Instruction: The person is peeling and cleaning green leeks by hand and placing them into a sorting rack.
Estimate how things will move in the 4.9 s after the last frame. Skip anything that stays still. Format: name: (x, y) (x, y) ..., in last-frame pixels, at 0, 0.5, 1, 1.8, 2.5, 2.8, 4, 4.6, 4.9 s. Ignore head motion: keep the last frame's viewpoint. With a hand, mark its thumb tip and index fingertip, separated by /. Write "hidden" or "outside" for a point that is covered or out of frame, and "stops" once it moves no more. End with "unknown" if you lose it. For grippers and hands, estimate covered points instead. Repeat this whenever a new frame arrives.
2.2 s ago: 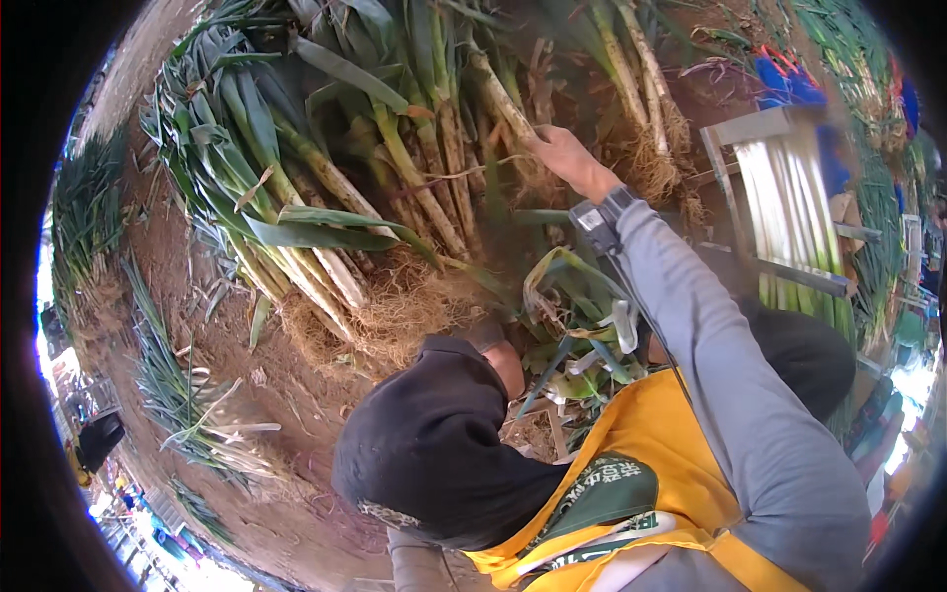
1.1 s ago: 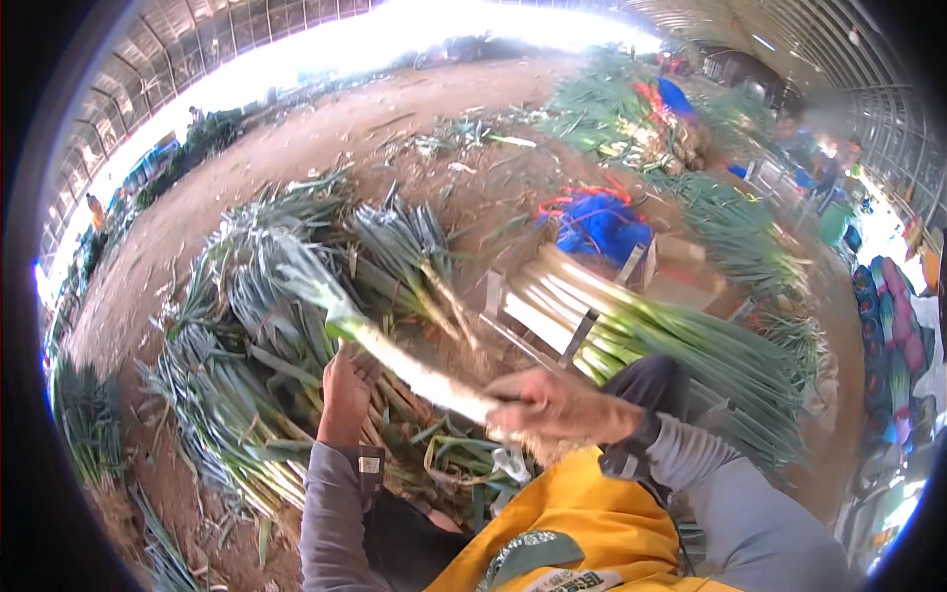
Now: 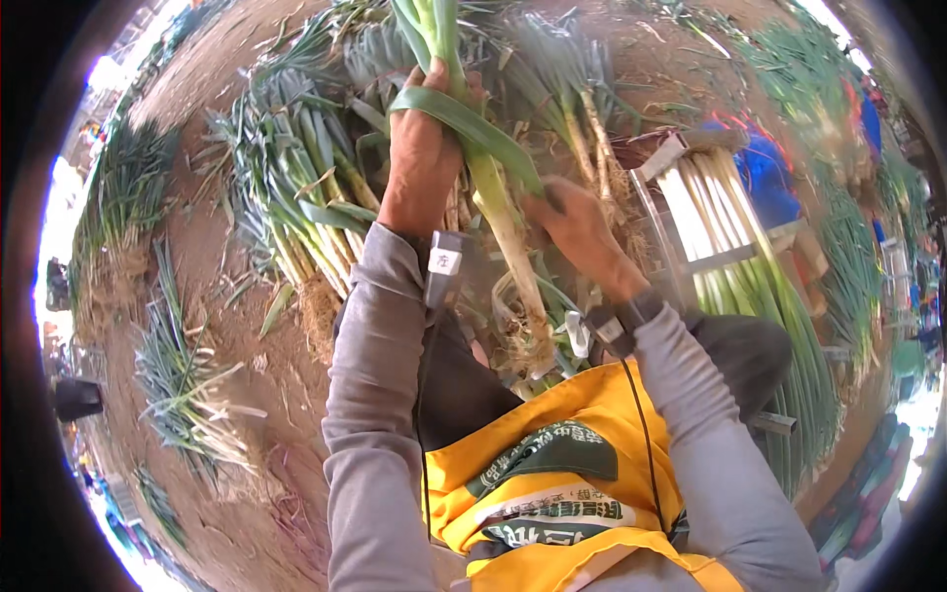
long leek with thick white stalk: (466, 126) (442, 141) (480, 164) (410, 150) (407, 152) (425, 142) (478, 160) (487, 151) (488, 156)
left hand: (432, 64)/(448, 58) (424, 79)/(431, 67) (465, 84)/(473, 69) (373, 80)/(360, 60) (362, 90)/(362, 77) (385, 86)/(381, 74) (452, 89)/(435, 83) (474, 104)/(446, 81) (468, 95)/(448, 81)
right hand: (527, 206)/(530, 213) (528, 258)/(527, 247) (487, 164)/(493, 161) (550, 344)/(560, 332) (557, 331)/(557, 320) (508, 269)/(516, 238) (495, 158)/(505, 137) (519, 184)/(510, 162) (506, 188)/(511, 169)

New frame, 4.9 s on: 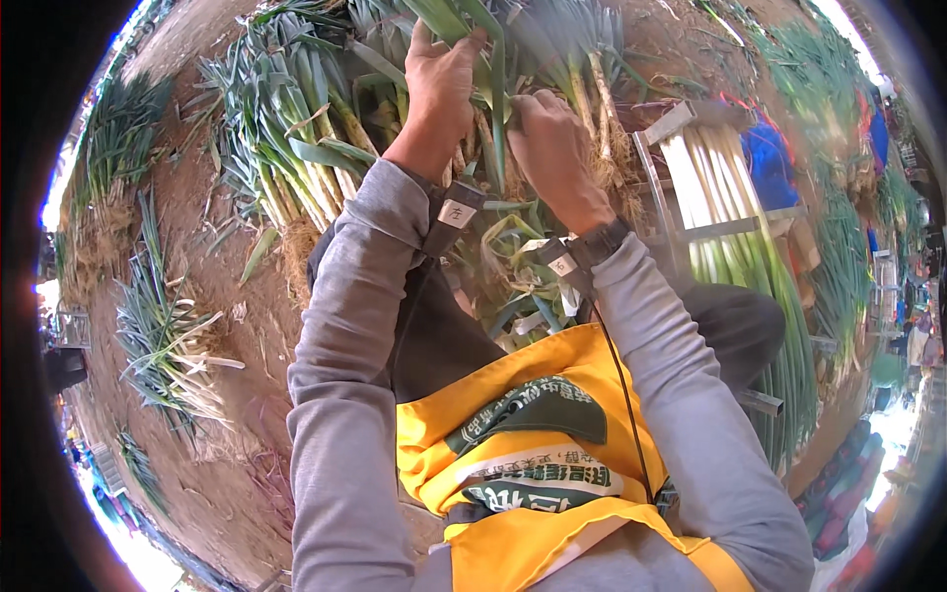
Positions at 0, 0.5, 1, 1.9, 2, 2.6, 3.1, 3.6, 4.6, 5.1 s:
long leek with thick white stalk: (496, 92) (506, 98) (448, 80) (370, 117) (350, 127) (327, 93) (463, 79) stops
left hand: (483, 29)/(463, 16) (478, 6)/outside outside (328, 94)/(316, 75) (318, 97)/(300, 79) (269, 50)/(276, 50) (436, 13)/(461, 14) (446, 29)/(445, 14) (434, 16)/(437, 2) (446, 6)/outside
right hand: (510, 126)/(518, 108) (553, 130)/(546, 128) (552, 202)/(546, 200) (542, 241)/(539, 229) (547, 250)/(544, 240) (576, 321)/(577, 321) (486, 53)/(487, 41) (488, 106)/(484, 73) (481, 125)/(490, 108) (490, 156)/(497, 143)

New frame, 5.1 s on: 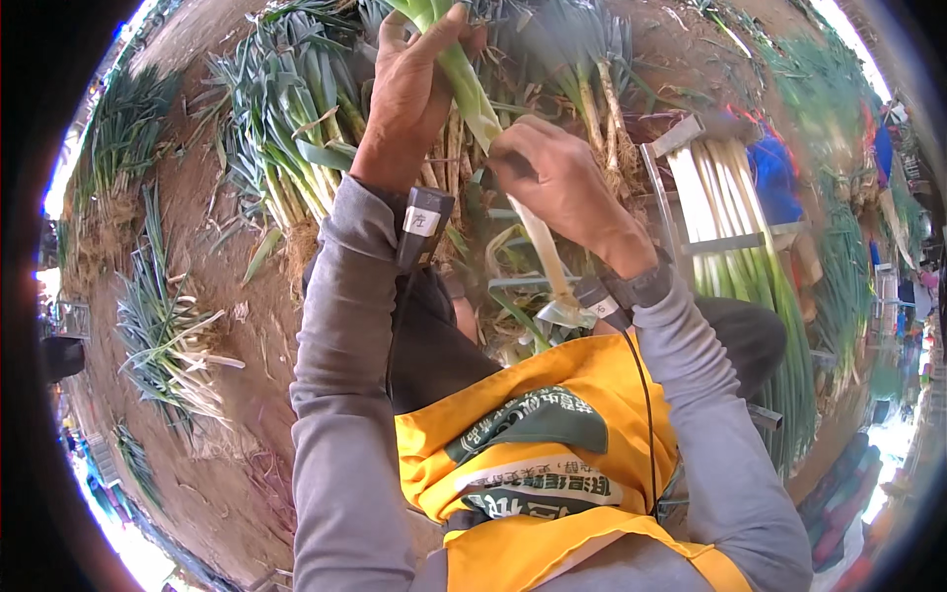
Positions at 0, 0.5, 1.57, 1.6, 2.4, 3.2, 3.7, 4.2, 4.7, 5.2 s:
long leek with thick white stalk: (466, 89) (455, 80) (405, 88) (402, 92) (419, 80) (890, 236) (745, 283) (750, 289) (724, 287) (735, 321)
left hand: (455, 13)/outside (438, 1)/outside (322, 3)/(341, 2) (323, 3)/(343, 5) (376, 39)/(375, 28) (583, 127)/(589, 127) (597, 146)/(600, 151) (623, 181)/(622, 184) (628, 206)/(622, 211) (631, 230)/(623, 228)
right hand: (497, 168)/(504, 155) (522, 209)/(522, 199) (531, 198)/(520, 187) (526, 191)/(512, 181) (483, 242)/(482, 207) (910, 215)/(920, 224) (742, 296)/(756, 295) (748, 297)/(761, 299) (713, 293)/(728, 289) (737, 336)/(752, 325)

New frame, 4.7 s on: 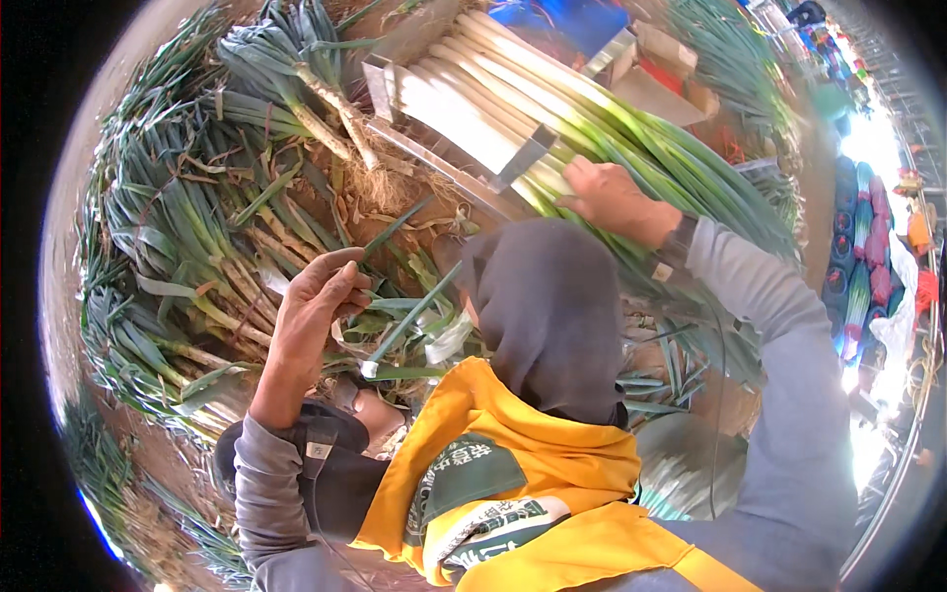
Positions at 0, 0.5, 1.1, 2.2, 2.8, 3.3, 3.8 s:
long leek with thick white stalk: (570, 181) (610, 208) (490, 203) hidden hidden hidden hidden
small leek with yellowish stalk: hidden hidden hidden (279, 199) (271, 217) stops
left hand: (349, 265)/(362, 256) (377, 278)/(382, 264) (151, 302)/(163, 277) (127, 412)/(132, 374) (127, 443)/(122, 403) (137, 498)/(121, 468) (136, 501)/(128, 474)
right hand: (557, 205)/(574, 183) (621, 231)/(633, 201) (406, 100)/(411, 93) (351, 231)/(366, 219) (282, 320)/(278, 300) (240, 356)/(239, 339) (245, 359)/(253, 350)

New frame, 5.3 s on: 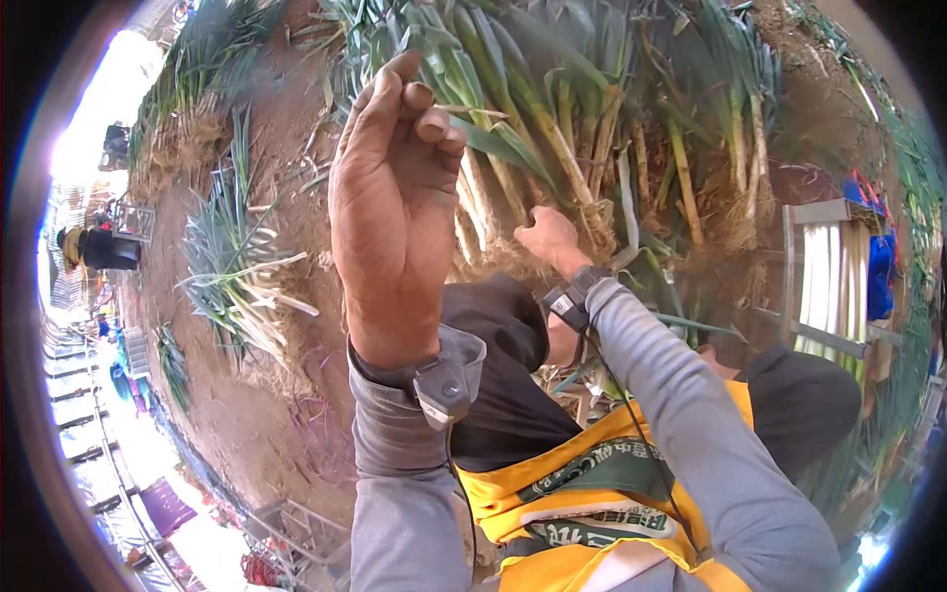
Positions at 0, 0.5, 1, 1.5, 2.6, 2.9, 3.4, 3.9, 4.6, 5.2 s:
leek with slender stalk and bushy roots: (503, 175) (610, 124) (700, 166) (645, 135) (643, 132) (626, 139) (678, 156) (641, 143) (638, 145) (671, 171)
left hand: (373, 89)/(407, 61) (472, 75)/(484, 79) (711, 72)/(713, 70) (637, 28)/(631, 17) (615, 28)/(613, 24) (613, 44)/(608, 31) (647, 59)/(651, 57) (630, 52)/(634, 45) (630, 40)/(637, 41) (686, 71)/(682, 54)
right hand: (522, 229)/(535, 224) (722, 253)/(696, 252) (699, 291)/(710, 259) (643, 322)/(644, 312) (711, 219)/(714, 202) (665, 324)/(671, 310) (671, 161)/(684, 135) (697, 219)/(687, 205) (693, 208)/(689, 187) (681, 136)/(684, 107)

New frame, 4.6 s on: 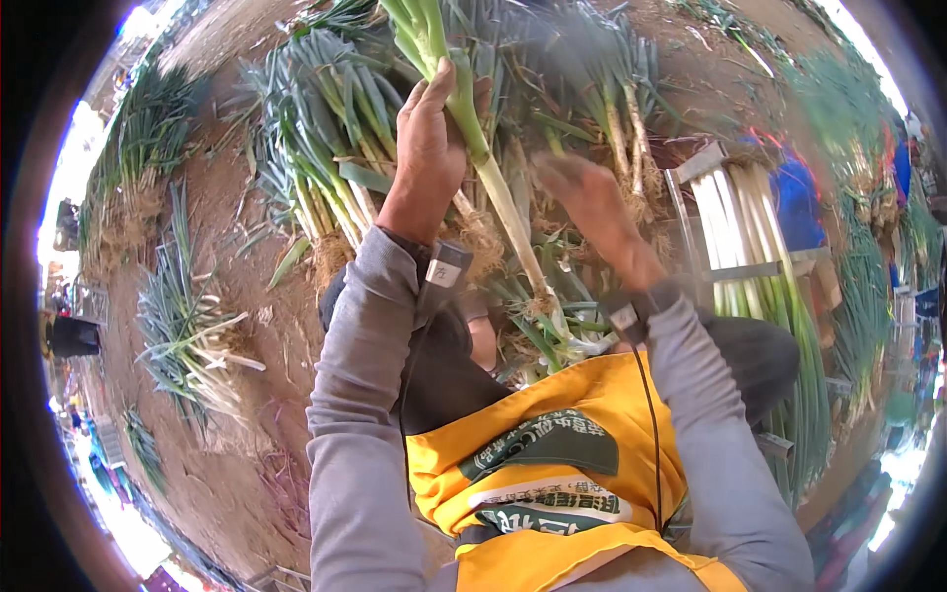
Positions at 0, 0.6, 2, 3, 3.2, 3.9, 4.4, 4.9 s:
leek with slender stalk and bushy roots: (473, 141) (496, 150) (428, 120) (437, 118) (413, 125) (358, 133) (379, 93) (406, 82)
left hand: (447, 64)/(460, 63) (485, 71)/(491, 61) (359, 40)/(364, 30) (407, 63)/(408, 58) (358, 61)/(365, 60) (304, 100)/(306, 97) (333, 65)/(342, 62) (354, 51)/(364, 49)
right hand: (542, 181)/(542, 169) (492, 119)/(497, 99) (520, 266)/(526, 248) (562, 269)/(569, 277) (563, 298)/(569, 301) (528, 260)/(525, 245) (542, 224)/(553, 190) (597, 258)/(592, 254)

